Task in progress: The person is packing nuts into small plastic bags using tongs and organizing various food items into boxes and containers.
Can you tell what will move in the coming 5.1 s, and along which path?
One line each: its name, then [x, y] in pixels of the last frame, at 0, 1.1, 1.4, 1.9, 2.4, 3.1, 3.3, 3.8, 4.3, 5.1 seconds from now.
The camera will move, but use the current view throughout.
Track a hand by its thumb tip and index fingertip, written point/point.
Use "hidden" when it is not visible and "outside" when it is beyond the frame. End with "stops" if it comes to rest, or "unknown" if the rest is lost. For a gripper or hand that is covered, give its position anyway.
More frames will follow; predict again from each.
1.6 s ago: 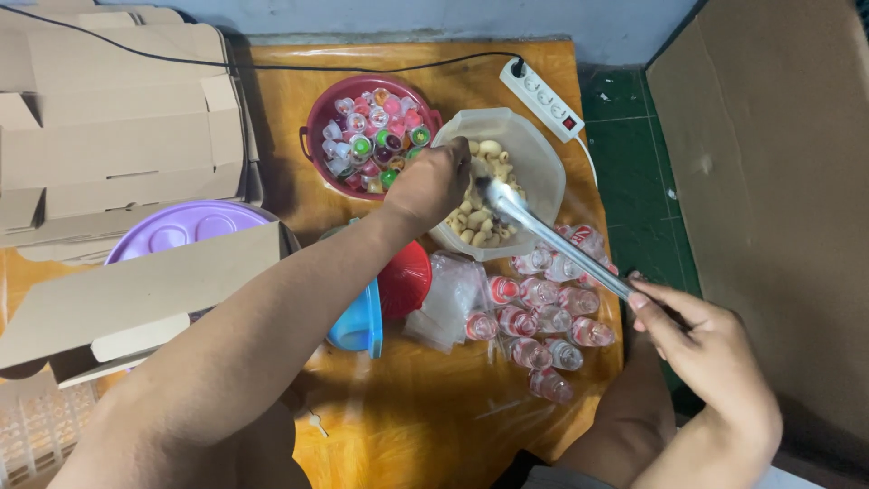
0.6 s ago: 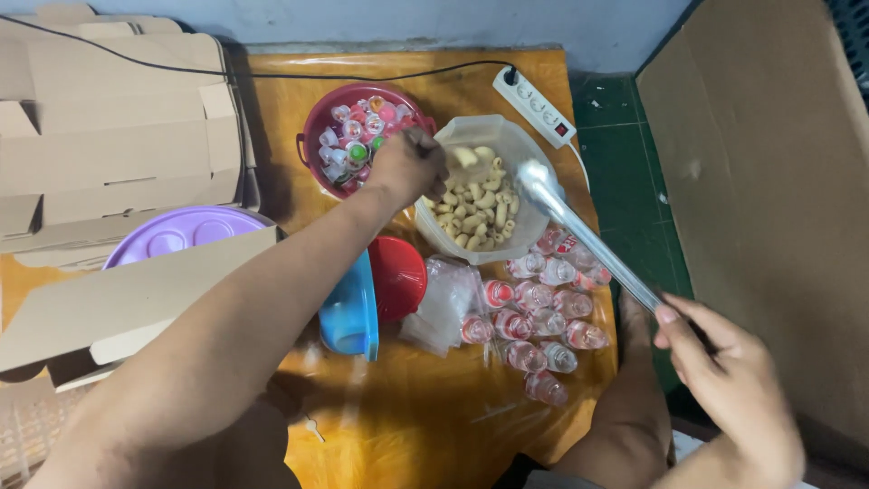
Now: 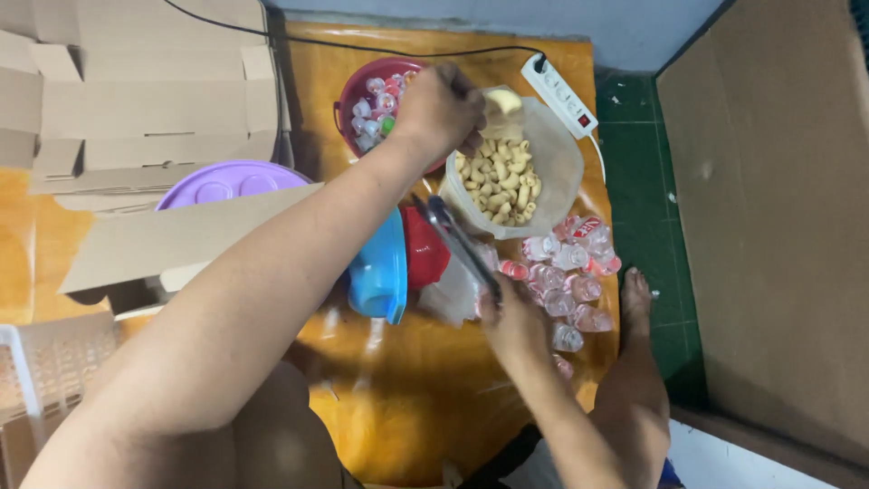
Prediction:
metal tongs: [459, 247] [417, 266] stops
small clear zip bag of nuts: [498, 113] [525, 200] [527, 188] [537, 193] [541, 191] [543, 195] [541, 197] [545, 193] [544, 199] [542, 205]
left hand: [474, 100]/[473, 102] [514, 181]/[515, 188] [525, 163]/[515, 166] [534, 175]/[539, 171] [529, 206]/[528, 192] [534, 195]/[539, 188] [536, 187]/[547, 180] [531, 200]/[528, 188] [551, 178]/[551, 177] [549, 185]/[556, 180]
right hand: [487, 295]/[492, 274] [533, 208]/[536, 193] [543, 196]/[540, 191] [573, 185]/[566, 176] [573, 188]/[576, 174] [578, 187]/[576, 179] [574, 187]/[573, 183] [586, 189]/[583, 184] [575, 196]/[578, 190] [566, 199]/[575, 184]

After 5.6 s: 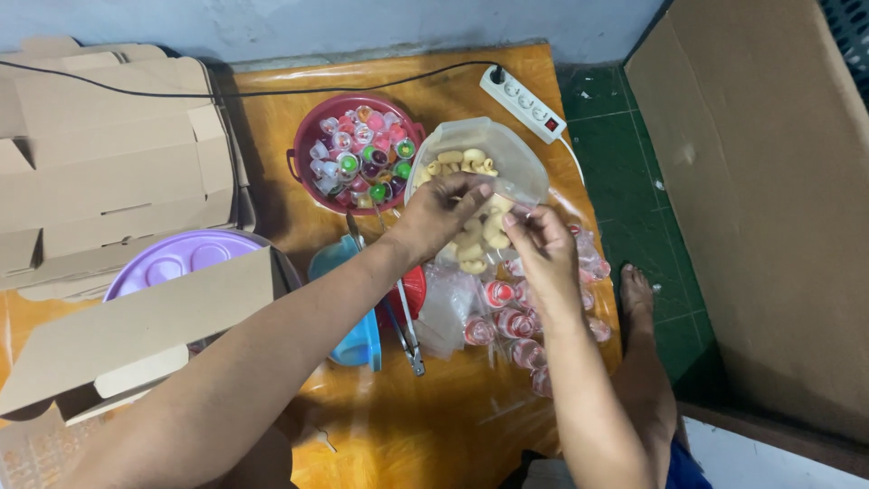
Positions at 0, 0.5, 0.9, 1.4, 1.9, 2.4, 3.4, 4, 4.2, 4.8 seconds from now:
small clear zip bag of nuts: [489, 224] [482, 233] [478, 243] [498, 195] [470, 189] [474, 239] [464, 272] [445, 304] [432, 273] [441, 270]
left hand: [487, 194]/[491, 190] [475, 230]/[470, 219] [467, 226]/[470, 228] [486, 163]/[487, 159] [446, 162]/[452, 154] [467, 198]/[471, 186] [476, 344]/[474, 259] [427, 269]/[425, 247] [392, 245]/[388, 232] [428, 317]/[425, 265]
right hand: [509, 217]/[519, 214] [503, 218]/[509, 223] [498, 222]/[502, 224] [541, 211]/[548, 205] [492, 255]/[508, 227] [522, 221]/[518, 200] [541, 230]/[543, 201] [492, 268]/[535, 212] [513, 253]/[544, 241] [461, 241]/[458, 242]

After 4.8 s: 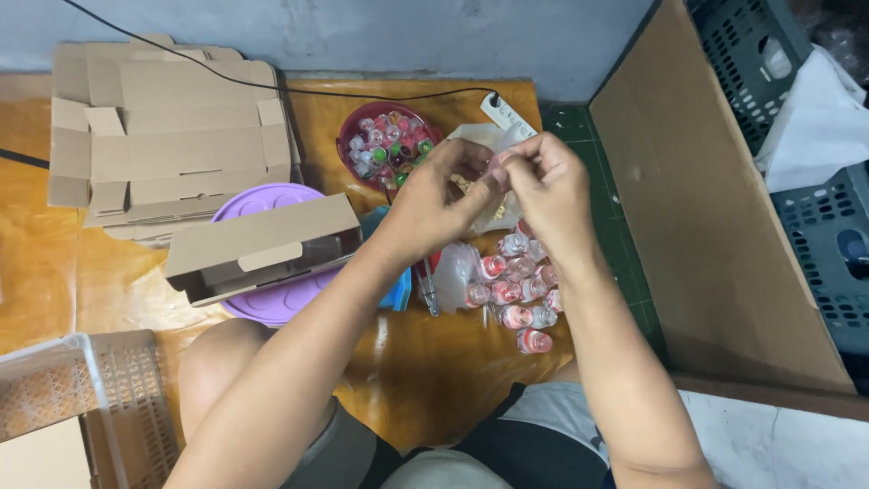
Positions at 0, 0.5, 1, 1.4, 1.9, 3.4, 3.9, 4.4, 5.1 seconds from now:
metal tongs: [426, 276] [426, 276] [426, 276] [426, 276] [426, 276] [519, 231] [513, 196] [527, 191] [558, 179]
small clear zip bag of nuts: [497, 170] [481, 165] [482, 163] [463, 168] [446, 156] [429, 148] [470, 154] stops
left hand: [496, 186]/[489, 163] [478, 145]/[475, 145] [461, 167]/[460, 163] [453, 155]/[455, 146] [428, 147]/[428, 140] [415, 144]/[410, 143] [457, 133]/[453, 131] [460, 139]/[456, 137] [448, 132]/[447, 134]
right hand: [506, 158]/[505, 158] [489, 173]/[497, 145] [504, 146]/[512, 140] [471, 164]/[485, 149] [483, 188]/[499, 180] [520, 280]/[533, 269] [517, 234]/[527, 223] [539, 228]/[544, 220] [595, 234]/[595, 219]

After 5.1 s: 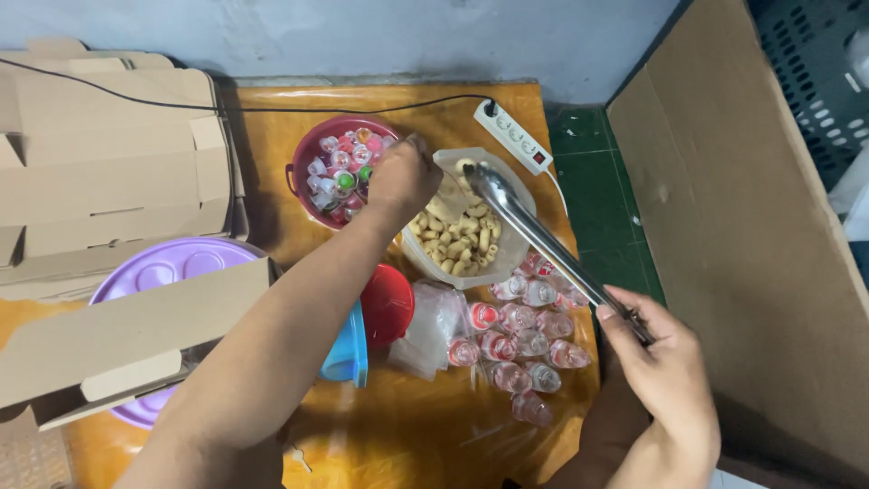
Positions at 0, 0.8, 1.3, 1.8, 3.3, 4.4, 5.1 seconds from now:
metal tongs: [554, 250] [530, 259] [545, 267] [509, 279] [521, 270] [564, 250] [497, 253]
small clear zip bag of nuts: [449, 194] [448, 195] [453, 182] [455, 183] [456, 185] [452, 177] [448, 131]
left hand: [422, 165]/[421, 167] [427, 169]/[426, 159] [433, 157]/[426, 155] [440, 167]/[431, 162] [440, 160]/[433, 158] [431, 157]/[422, 157] [417, 99]/[401, 107]
right hand: [606, 319]/[606, 295] [591, 325]/[596, 300] [590, 316]/[597, 293] [556, 321]/[550, 293] [575, 323]/[571, 298] [627, 312]/[630, 291] [562, 302]/[573, 277]

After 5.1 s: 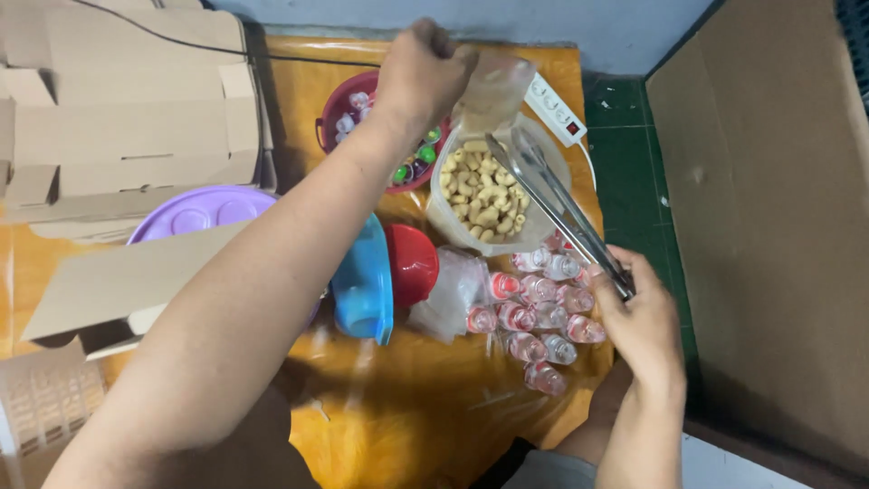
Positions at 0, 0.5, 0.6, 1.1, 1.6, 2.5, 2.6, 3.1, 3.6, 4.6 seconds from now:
metal tongs: [563, 215] [389, 314] [390, 315] [346, 304] stops
small clear zip bag of nuts: [494, 92] [510, 182] [465, 245] [288, 268] [271, 220] [303, 182] [305, 179] [330, 170] [344, 187] [263, 395]
blue hexagonal lid: [363, 278] [363, 278] [363, 278] [373, 287] [388, 297] [538, 218] [541, 210] [519, 175] [509, 176] [496, 190]
left hand: [466, 55]/[447, 63] [461, 113]/[431, 123] [401, 186]/[383, 190] [252, 226]/[232, 236] [237, 175]/[216, 188] [237, 154]/[227, 162] [243, 149]/[230, 159] [273, 145]/[258, 153] [289, 159]/[291, 156] [258, 324]/[257, 315]
right hand: [597, 279]/[608, 254] [429, 312]/[446, 289] [424, 317]/[444, 293] [396, 281]/[408, 267] [440, 290]/[439, 274] [606, 243]/[597, 239] [612, 230]/[599, 222] [586, 191]/[576, 188] [576, 212]/[577, 212] [399, 302]/[414, 291]

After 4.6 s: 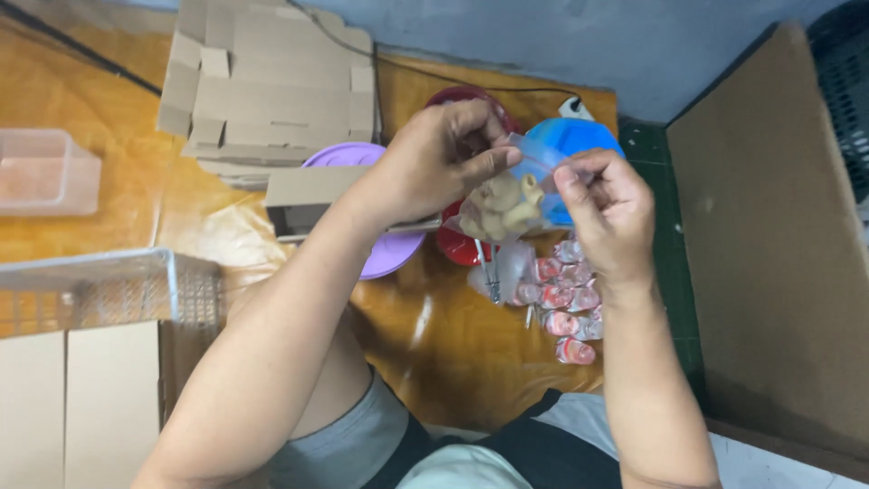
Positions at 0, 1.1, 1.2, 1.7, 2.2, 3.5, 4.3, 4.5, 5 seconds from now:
small clear zip bag of nuts: [506, 197] [344, 218] [338, 217] [333, 222] [333, 222] hidden hidden hidden hidden
small empty clear zip bag: hidden hidden hidden hidden hidden [506, 255] [512, 255] [517, 251] [560, 246]
left hand: [509, 160]/[503, 158] [376, 109]/[371, 105] [376, 111]/[369, 105] [382, 118]/[371, 117] [418, 145]/[411, 132] [513, 220]/[513, 192] [495, 204]/[499, 172] [495, 202]/[496, 171] [508, 202]/[513, 169]
right hand: [564, 175]/[566, 176] [388, 225]/[387, 228] [379, 218]/[381, 221] [358, 248]/[369, 215] [465, 325]/[462, 306] [529, 253]/[540, 236] [533, 255]/[530, 253] [539, 250]/[537, 247] [565, 249]/[562, 246]

